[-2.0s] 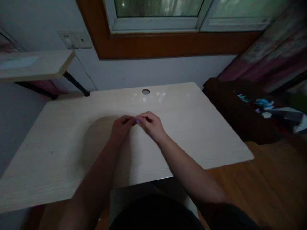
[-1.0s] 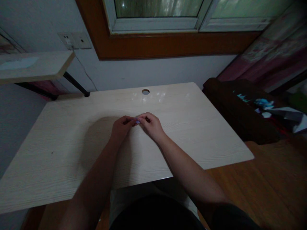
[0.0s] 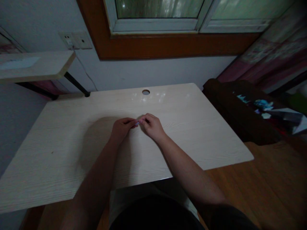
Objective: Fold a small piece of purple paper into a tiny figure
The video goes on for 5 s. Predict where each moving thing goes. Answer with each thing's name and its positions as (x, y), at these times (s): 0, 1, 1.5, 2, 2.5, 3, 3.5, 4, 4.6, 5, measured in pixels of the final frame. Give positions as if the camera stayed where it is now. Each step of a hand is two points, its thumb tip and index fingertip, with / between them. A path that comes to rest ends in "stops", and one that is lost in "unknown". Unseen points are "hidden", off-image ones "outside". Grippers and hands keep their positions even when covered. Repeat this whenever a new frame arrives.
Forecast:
small folded purple paper: (137, 123) (137, 121) (137, 119) (137, 120) (137, 122) (137, 121) (136, 120) (139, 115) (133, 119) (136, 119)
left hand: (138, 121)/(137, 121) (136, 119)/(134, 113) (134, 119)/(133, 112) (131, 116)/(133, 113) (137, 120)/(136, 121) (136, 119)/(134, 122) (135, 120)/(135, 120) (130, 116)/(128, 113) (130, 116)/(128, 111) (133, 117)/(132, 115)
right hand: (140, 120)/(139, 122) (141, 118)/(140, 120) (143, 117)/(142, 119) (142, 117)/(141, 119) (140, 119)/(140, 121) (140, 118)/(140, 121) (141, 117)/(141, 120) (145, 114)/(144, 116) (138, 122)/(136, 120) (139, 120)/(139, 116)

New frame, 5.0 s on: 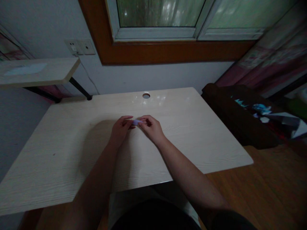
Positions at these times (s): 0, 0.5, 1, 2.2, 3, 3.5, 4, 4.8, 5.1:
left hand: (134, 120)/(133, 118) (133, 123)/(133, 118) (134, 121)/(134, 122) (137, 124)/(136, 124) (136, 122)/(135, 124) (134, 122)/(135, 123) (136, 123)/(134, 117) (135, 123)/(135, 120) (133, 122)/(132, 118)

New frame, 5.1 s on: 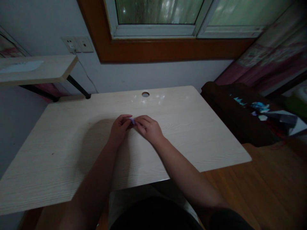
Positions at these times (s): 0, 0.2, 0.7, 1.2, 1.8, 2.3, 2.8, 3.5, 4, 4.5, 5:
left hand: (132, 121)/(132, 117) (131, 120)/(131, 116) (132, 119)/(130, 118) (135, 121)/(134, 115) (136, 121)/(135, 121) (135, 121)/(135, 122) (134, 119)/(136, 122) (135, 120)/(135, 123) (132, 119)/(133, 121) stops
right hand: (137, 124)/(134, 122) (138, 123)/(133, 121) (138, 123)/(132, 120) (137, 121)/(137, 123) (138, 121)/(137, 122) (137, 122)/(137, 123) (139, 121)/(138, 122) (138, 121)/(137, 123) (140, 118)/(139, 121) (141, 118)/(140, 120) (141, 119)/(139, 118)

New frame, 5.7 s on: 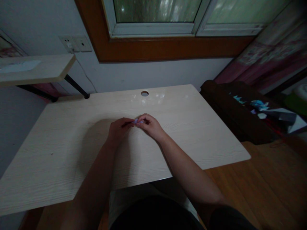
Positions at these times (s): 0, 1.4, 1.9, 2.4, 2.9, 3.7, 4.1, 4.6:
left hand: (134, 124)/(134, 121) (132, 123)/(132, 119) (134, 122)/(134, 124) (132, 120)/(132, 125) (128, 116)/(128, 123) (130, 118)/(132, 122) (130, 119)/(132, 122) (132, 120)/(133, 122)
right hand: (137, 124)/(138, 123) (138, 121)/(139, 119) (137, 122)/(139, 120) (140, 119)/(142, 118) (143, 116)/(145, 114) (137, 124)/(136, 124) (137, 122)/(133, 119) (136, 124)/(134, 120)

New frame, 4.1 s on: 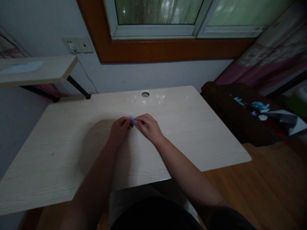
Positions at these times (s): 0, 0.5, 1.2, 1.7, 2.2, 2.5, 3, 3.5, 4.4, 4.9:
left hand: (131, 119)/(132, 123) (133, 120)/(134, 123) (132, 121)/(133, 121) (133, 121)/(133, 121) (136, 124)/(132, 117) (135, 123)/(131, 113) (135, 123)/(130, 112) (133, 121)/(133, 118) (133, 121)/(133, 122) (133, 122)/(134, 121)
right hand: (137, 123)/(134, 120) (137, 124)/(135, 120) (134, 127)/(134, 121) (134, 127)/(136, 122) (138, 124)/(140, 118) (139, 123)/(141, 118) (137, 124)/(139, 118) (138, 124)/(137, 120) (135, 125)/(137, 125) (136, 126)/(137, 125)

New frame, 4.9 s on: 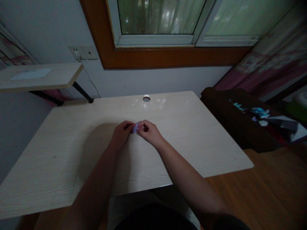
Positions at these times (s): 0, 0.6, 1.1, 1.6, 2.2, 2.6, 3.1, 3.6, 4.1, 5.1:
right hand: (137, 130)/(138, 129) (136, 128)/(137, 127) (140, 125)/(141, 125) (139, 127)/(136, 127) stops

